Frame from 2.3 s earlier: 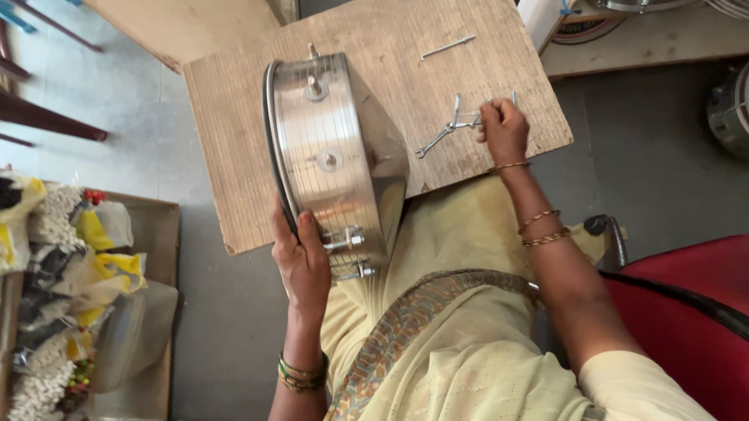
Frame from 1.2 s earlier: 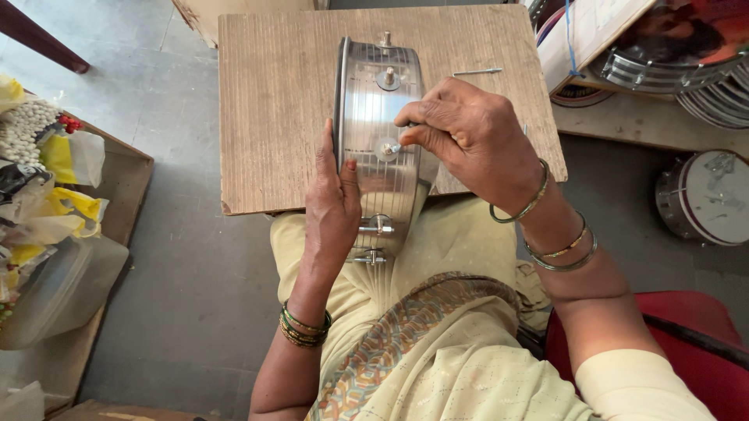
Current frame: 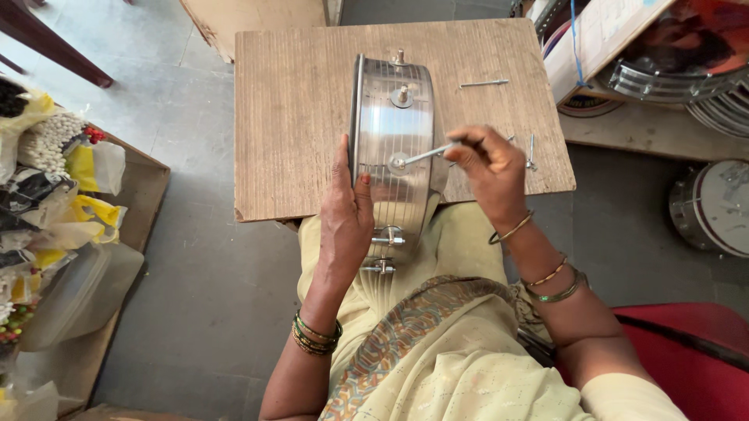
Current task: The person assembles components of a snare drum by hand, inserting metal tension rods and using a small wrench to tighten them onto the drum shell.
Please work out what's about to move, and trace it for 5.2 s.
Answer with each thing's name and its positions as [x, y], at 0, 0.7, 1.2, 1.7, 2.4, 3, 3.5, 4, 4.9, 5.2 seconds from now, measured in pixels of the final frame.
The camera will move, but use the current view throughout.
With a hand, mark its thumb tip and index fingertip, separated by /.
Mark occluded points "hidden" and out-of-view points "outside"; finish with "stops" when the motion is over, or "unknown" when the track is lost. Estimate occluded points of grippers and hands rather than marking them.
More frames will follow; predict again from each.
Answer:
hooked metal tension rod: [428, 154] [396, 172] [385, 172] [385, 173] [384, 170] [383, 171] [383, 173] [385, 172] stops
left hand: [365, 175]/[340, 135] [371, 181]/[346, 148] [374, 182]/[336, 144] [364, 182]/[351, 165] [362, 178]/[351, 161] [353, 176]/[349, 169] [354, 178]/[353, 171] [355, 179]/[353, 168] [366, 172]/[356, 160] [367, 168]/[361, 153]
right hand: [447, 152]/[449, 136] [418, 172]/[424, 161] [408, 173]/[413, 162] [404, 179]/[418, 157] [413, 176]/[419, 167] [417, 176]/[415, 162] [412, 185]/[416, 171] [416, 178]/[416, 168] [415, 177]/[418, 169] [414, 179]/[413, 160]

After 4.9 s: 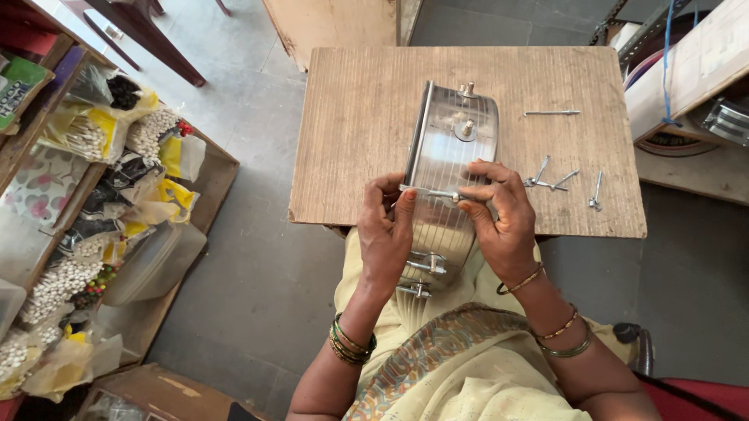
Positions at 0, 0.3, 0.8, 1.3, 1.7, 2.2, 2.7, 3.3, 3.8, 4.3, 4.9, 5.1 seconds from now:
steel drum shell: [447, 187] [448, 187] [461, 176] [467, 177] [463, 174] [452, 169] [440, 169] [438, 169] [439, 166] [438, 165] [442, 162] [449, 160]
hooked metal tension rod: [432, 192] [434, 191] [454, 162] [460, 159] [457, 153] [443, 146] [426, 145] [423, 139] [423, 136] [425, 135] [436, 113] [440, 111]
left hand: [412, 192]/[403, 178] [413, 188]/[408, 172] [434, 154]/[426, 145] [438, 150]/[431, 142] [434, 141]/[427, 137] [418, 135]/[412, 134] [391, 145]/[394, 130] [390, 142]/[390, 123] [404, 144]/[387, 116] [402, 141]/[392, 108] [414, 116]/[403, 88] [419, 114]/[406, 88]
right hand: [460, 201]/[463, 193] [458, 203]/[459, 184] [473, 177]/[481, 155] [480, 177]/[494, 162] [478, 166]/[486, 154] [468, 160]/[477, 148] [456, 156]/[456, 143] [452, 153]/[451, 138] [451, 151]/[452, 138] [446, 153]/[451, 137] [465, 131]/[466, 115] [467, 129]/[473, 117]

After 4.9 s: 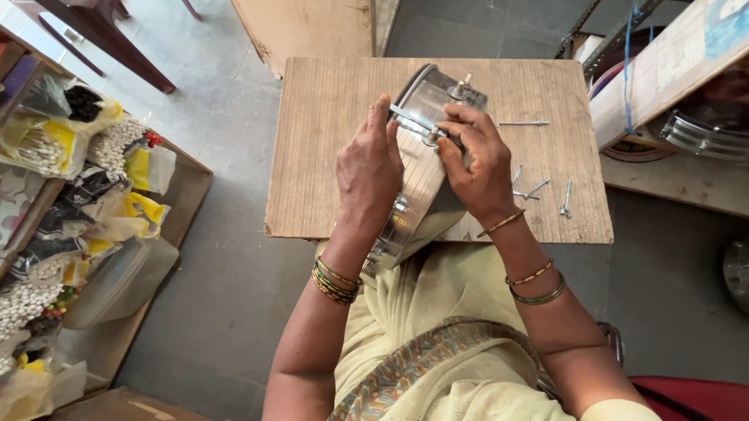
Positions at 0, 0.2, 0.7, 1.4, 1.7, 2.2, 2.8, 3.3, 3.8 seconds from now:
steel drum shell: [421, 170] [428, 168] [426, 169] [425, 170] [427, 168] [426, 169] [427, 172] [415, 177] [410, 180]
hooked metal tension rod: [414, 122] [418, 120] [414, 119] [416, 119] [418, 117] [416, 115] [417, 120] [407, 132] [396, 140]
left hand: [393, 125]/[382, 98] [398, 123]/[385, 98] [395, 123]/[382, 103] [395, 123]/[380, 103] [398, 121]/[382, 99] [397, 120]/[382, 99] [393, 122]/[383, 113] [386, 143]/[375, 130] [376, 151]/[364, 136]
right hand: [442, 139]/[444, 124] [444, 138]/[450, 126] [444, 133]/[449, 122] [448, 137]/[450, 116] [446, 136]/[453, 122] [442, 128]/[448, 119] [441, 135]/[449, 113] [435, 129]/[438, 128] [423, 134]/[429, 131]

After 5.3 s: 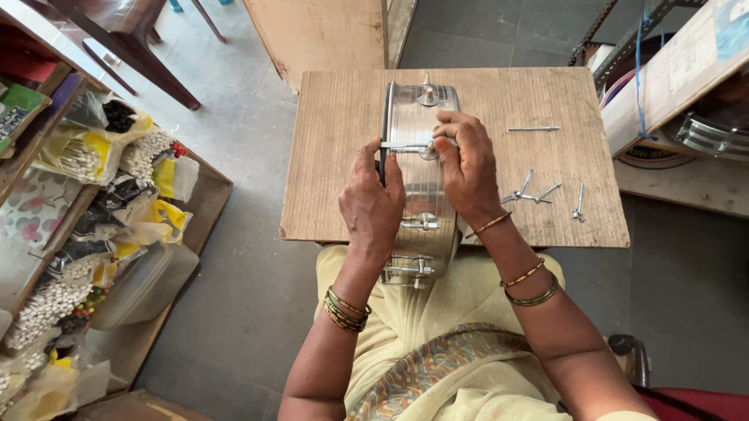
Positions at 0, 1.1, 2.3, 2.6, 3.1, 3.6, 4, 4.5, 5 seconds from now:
steel drum shell: [421, 182] [423, 181] [421, 184] [419, 183] [422, 183] [418, 180] [419, 184] [423, 184] [426, 200]
hooked metal tension rod: [408, 146] [410, 144] [411, 144] [408, 144] [410, 145] [406, 145] [407, 151] [410, 154] [421, 203]
left hand: [390, 157]/[378, 142] [391, 156]/[379, 140] [393, 153]/[379, 139] [390, 155]/[376, 141] [392, 156]/[379, 141] [389, 155]/[375, 141] [389, 160]/[378, 144] [392, 164]/[381, 148] [406, 148]/[383, 126]
right hand: [436, 136]/[438, 132] [438, 146]/[442, 136] [433, 153]/[441, 135] [428, 151]/[437, 137] [432, 151]/[436, 143] [427, 153]/[433, 139] [430, 157]/[435, 145] [432, 160]/[438, 150] [433, 210]/[438, 197]

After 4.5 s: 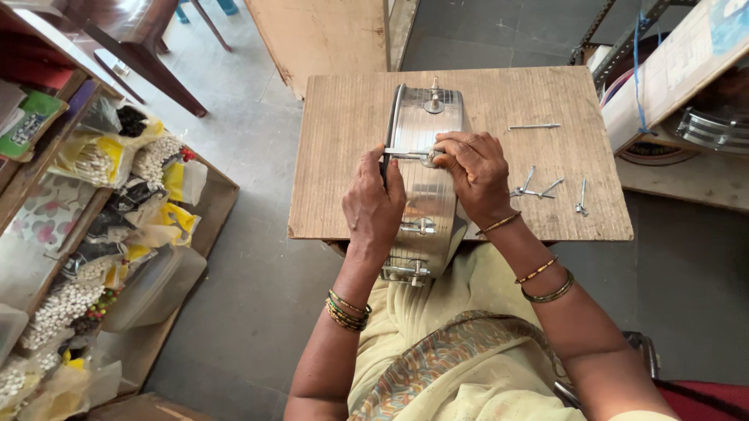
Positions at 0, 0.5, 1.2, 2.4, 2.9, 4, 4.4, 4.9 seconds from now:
steel drum shell: [424, 182] [427, 198] [426, 187] [427, 181] [457, 157] [454, 166] [444, 178] [441, 179]
hooked metal tension rod: [411, 152] [425, 201] [440, 230] stops
hooked metal tension rod: [551, 187] [551, 187] [551, 187] [551, 187] [551, 187] [568, 205] [553, 166] [469, 167]
left hand: [392, 162]/[381, 147] [407, 146]/[383, 124] [391, 138]/[384, 150] [403, 200]/[392, 175] [413, 190]/[402, 163] [412, 182]/[401, 153] [415, 175]/[403, 146] [418, 172]/[404, 142]
right hand: [433, 158]/[438, 148] [434, 209]/[439, 195] [493, 219]/[493, 210] [470, 188]/[448, 193] [516, 214]/[508, 215] [574, 205]/[574, 202] [572, 173]/[571, 166] [480, 168]/[481, 150]

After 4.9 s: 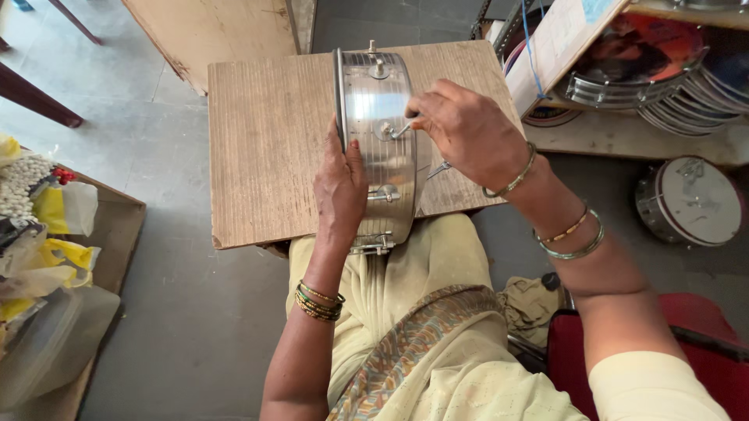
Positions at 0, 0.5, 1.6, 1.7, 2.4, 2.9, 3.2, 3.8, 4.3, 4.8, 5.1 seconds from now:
hooked metal tension rod: [404, 129] [385, 116] [377, 129] [377, 128] stops
left hand: [352, 146]/[333, 116] [357, 142]/[333, 112] [363, 147]/[341, 120] [363, 146]/[332, 116] [355, 138]/[340, 111] [345, 129]/[341, 121] [355, 133]/[340, 121] [349, 128]/[345, 125] stops
right hand: [414, 128]/[412, 109] [383, 105]/[374, 97] [395, 134]/[403, 124] [394, 133]/[403, 123] [395, 134]/[399, 118] [397, 134]/[397, 121] [395, 132]/[395, 118] [398, 132]/[398, 118] [400, 132]/[400, 119] [403, 133]/[406, 111] [398, 133]/[404, 117]

